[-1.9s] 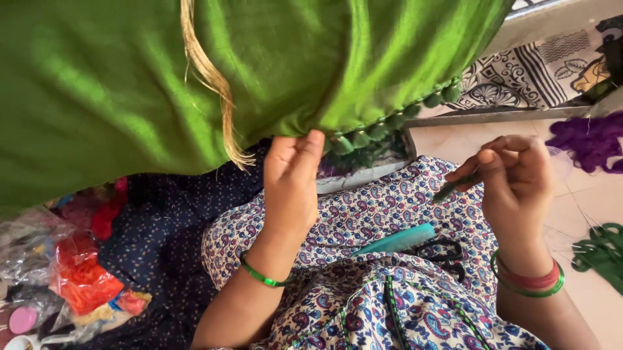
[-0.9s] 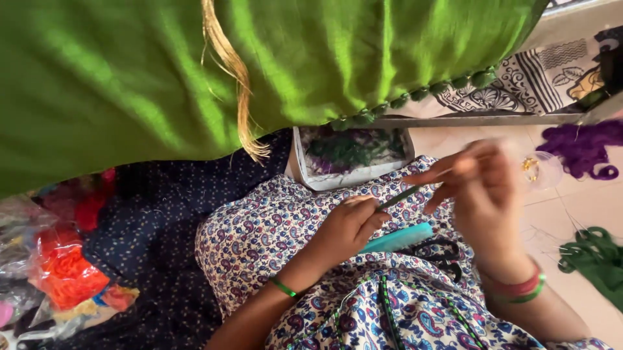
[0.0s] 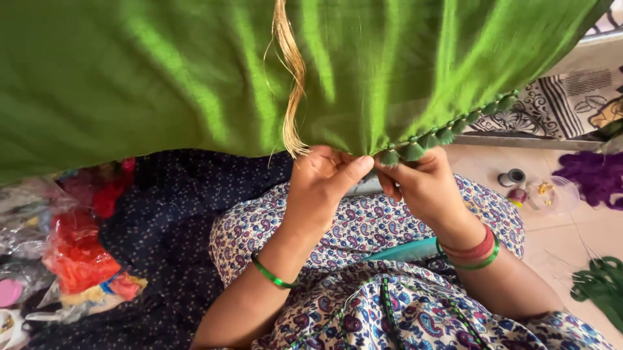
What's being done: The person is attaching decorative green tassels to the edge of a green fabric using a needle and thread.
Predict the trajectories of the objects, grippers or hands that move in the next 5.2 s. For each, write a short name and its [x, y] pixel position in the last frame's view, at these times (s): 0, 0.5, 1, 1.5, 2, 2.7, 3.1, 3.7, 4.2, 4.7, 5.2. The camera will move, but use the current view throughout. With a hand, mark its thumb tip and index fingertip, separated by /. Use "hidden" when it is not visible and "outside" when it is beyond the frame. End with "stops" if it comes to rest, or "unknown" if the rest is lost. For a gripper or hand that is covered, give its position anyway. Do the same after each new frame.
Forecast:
green fabric with tasselled edge: [292, 78] [295, 77] [290, 80] [288, 78] [281, 79] [300, 64] [302, 60] [295, 62] stops
black-handled scissors: [436, 264] [436, 264] [436, 264] [450, 273] [460, 279] [507, 226] [506, 202] [492, 206] [519, 192] [508, 178] [491, 196]
dark green thread bundle: [415, 168] [398, 169] [380, 171] [351, 211] [349, 200] [346, 186] [344, 186] [332, 188] [338, 185] [333, 186] [335, 179]
sewing needle: hidden hidden hidden [367, 137] [371, 131] [383, 127] [382, 128] [361, 125] [361, 120] [363, 126] hidden
left hand: [365, 162]/[366, 158] [367, 162]/[371, 158] [367, 163]/[370, 154] [361, 147]/[380, 163] [389, 145]/[391, 153] [405, 146]/[409, 138] [403, 148]/[404, 141] [393, 141]/[390, 136] [384, 136]/[381, 149] [387, 146]/[383, 156] [369, 118]/[371, 135]
right hand: [382, 159]/[378, 166] [387, 160]/[382, 158] [386, 160]/[385, 164] [383, 192]/[379, 181] [497, 307]/[474, 287] [536, 276]/[534, 242] [544, 264]/[547, 231] [541, 266]/[535, 217] [573, 254]/[576, 219] [560, 241]/[546, 201] [537, 241]/[533, 207]

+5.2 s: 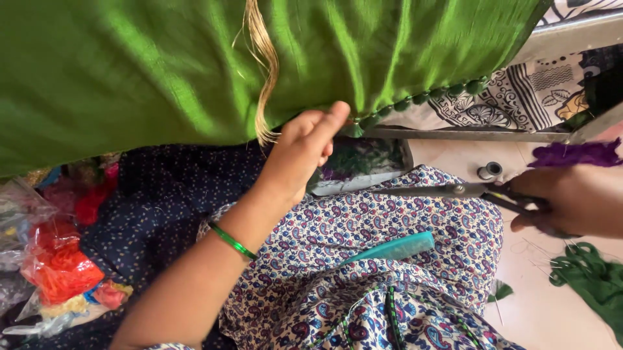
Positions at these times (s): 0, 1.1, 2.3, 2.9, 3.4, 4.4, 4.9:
black-handled scissors: [469, 191] [438, 233] stops
dark green thread bundle: [314, 179] [348, 173] [361, 162] [359, 162] [365, 155] [354, 168] [388, 159]
sewing needle: hidden hidden [379, 132] [378, 135] [380, 133] [386, 130] [453, 179]
left hand: [344, 117]/[349, 134] [344, 139]/[352, 139] [351, 144]/[364, 168] [350, 146]/[368, 154] [353, 148]/[368, 157] [346, 131]/[365, 144] [348, 146]/[361, 158]
right hand: [514, 232]/[509, 200] [354, 144]/[360, 122] [397, 117]/[403, 120] [406, 112]/[411, 112] [394, 140]/[411, 131] [396, 118]/[408, 117] [487, 180]/[511, 177]

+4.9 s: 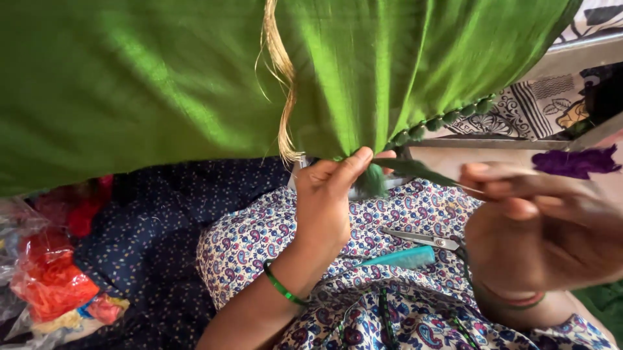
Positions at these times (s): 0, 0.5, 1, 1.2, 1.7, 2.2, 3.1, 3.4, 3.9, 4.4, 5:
green fabric with tasselled edge: [282, 80] [269, 86] [281, 83] [281, 83] [281, 83] [282, 74] [280, 85] [280, 85] [275, 84] [272, 81] [283, 72]
dark green thread bundle: [407, 169] [430, 194] [447, 212] [497, 197] [458, 194] [412, 204] [396, 191] [378, 177] [346, 180] [365, 190] [374, 172]
sewing needle: [477, 191] hidden hidden hidden [546, 177] hidden hidden hidden hidden hidden [400, 146]
left hand: [363, 155]/[377, 167] [323, 152]/[339, 150] [394, 236]/[384, 231] [388, 235]/[382, 208] [373, 212]/[372, 212] [381, 143]/[385, 143] [370, 174]/[376, 167] [370, 168]/[380, 175] [374, 170]/[378, 165] [368, 151]/[381, 155] [367, 153]/[379, 165]
right hand: [513, 192]/[539, 190] [517, 218]/[524, 208] [569, 204]/[547, 195] [544, 199]/[529, 189] [567, 168]/[565, 165] [465, 195]/[457, 181] [384, 171]/[380, 169] [383, 168]/[384, 155] [432, 169]/[443, 161] [385, 154]/[394, 151] [427, 136]/[441, 134]

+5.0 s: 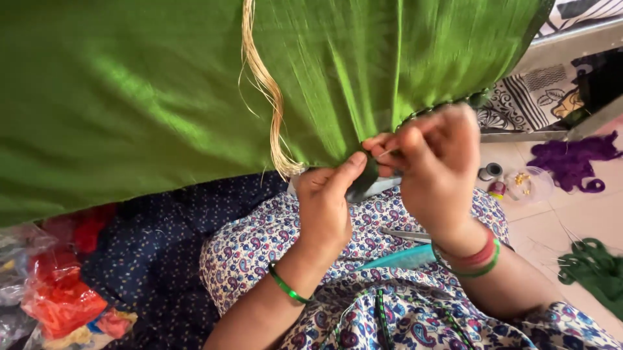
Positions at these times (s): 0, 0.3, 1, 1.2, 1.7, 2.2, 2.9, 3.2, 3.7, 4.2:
green fabric with tasselled edge: [273, 87] [267, 89] [271, 90] [268, 93] [273, 87] [269, 91] [282, 125] [283, 119] [271, 103] [267, 90]
turquoise comb: [401, 259] [401, 259] [401, 259] [401, 259] [401, 259] [401, 259] [401, 259] [392, 259] [425, 173] [425, 165]
dark green thread bundle: [363, 179] [361, 178] [428, 141] [420, 142] [404, 158] [343, 184] [357, 174] [344, 169] [341, 165] [341, 170]
sewing needle: [386, 153] [385, 143] [539, 116] [526, 110] [502, 129] hidden hidden hidden hidden hidden
left hand: [357, 161]/[369, 171] [352, 151]/[372, 156] [353, 156]/[368, 167] [356, 172]/[364, 178] [346, 181]/[347, 181] [344, 178]/[355, 176] [357, 159]/[361, 166] [350, 144]/[355, 138] [348, 148]/[356, 154] [349, 150]/[349, 162]
right hand: [410, 142]/[423, 139] [407, 125]/[417, 122] [608, 123]/[564, 116] [596, 112]/[553, 115] [548, 113]/[528, 110] [389, 202]/[371, 205] [370, 178]/[364, 169] [388, 270]/[380, 262] [411, 185]/[391, 174] [411, 169]/[384, 167]

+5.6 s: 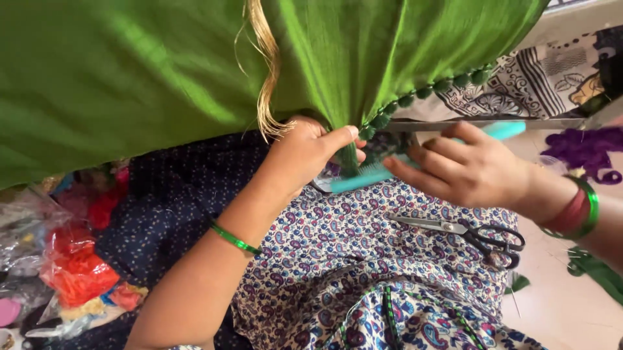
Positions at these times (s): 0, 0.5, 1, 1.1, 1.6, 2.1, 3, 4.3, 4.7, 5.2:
green fabric with tasselled edge: [268, 63] [275, 60] [269, 56] [271, 55] [261, 56] [268, 53] [254, 59] [268, 62] [267, 67] [262, 68]
turquoise comb: [426, 157] [512, 158] [447, 180] [378, 228] [324, 213] stops
dark green thread bundle: [349, 160] [357, 169] [347, 163] [350, 153] [355, 144] [356, 164] [365, 167] [357, 158] [363, 148] [360, 150]
left hand: [354, 128]/[360, 141] [360, 139]/[363, 144] [353, 137]/[363, 142] [354, 143]/[367, 153] [351, 153]/[360, 157] [353, 133]/[345, 124] [358, 139]/[368, 140] [346, 133]/[357, 131] [357, 139]/[367, 137] [345, 138]/[356, 134]
right hand: [420, 164]/[390, 159] [464, 140]/[489, 139] [419, 194]/[419, 184] [394, 223]/[385, 202] [371, 138]/[370, 139] [366, 141]/[362, 156] [367, 152]/[359, 156] [495, 155]/[479, 164] [380, 199]/[375, 203] [402, 180]/[394, 186]

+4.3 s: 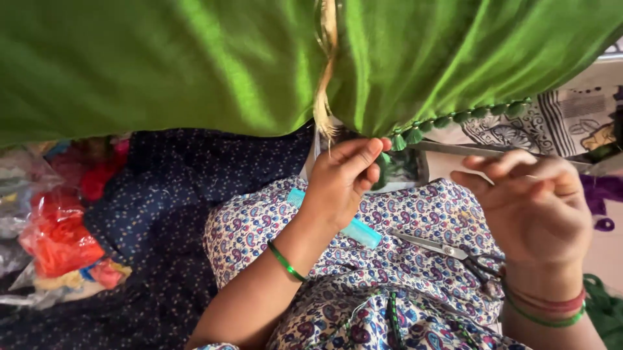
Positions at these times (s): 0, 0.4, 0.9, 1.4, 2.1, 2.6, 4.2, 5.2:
green fabric with tasselled edge: [307, 63] [307, 69] [302, 68] [303, 65] [307, 67] [310, 72] [294, 67] [299, 71]
dark green thread bundle: [382, 171] [390, 162] [388, 163] [386, 165] [385, 169] [377, 166] [368, 164] [386, 165]
left hand: [375, 145]/[384, 144] [387, 152]/[395, 151] [375, 149]/[385, 147] [379, 152]/[387, 150] [381, 154]/[392, 155] [376, 149]/[382, 151] [365, 147]/[374, 149] [380, 150]/[393, 151]
right hand: [534, 187]/[517, 194] [408, 215]/[400, 218] [426, 198]/[416, 203] [599, 174]/[570, 194] [403, 223]/[396, 181] [473, 223]/[469, 193] [620, 165]/outside [397, 223]/[394, 177]

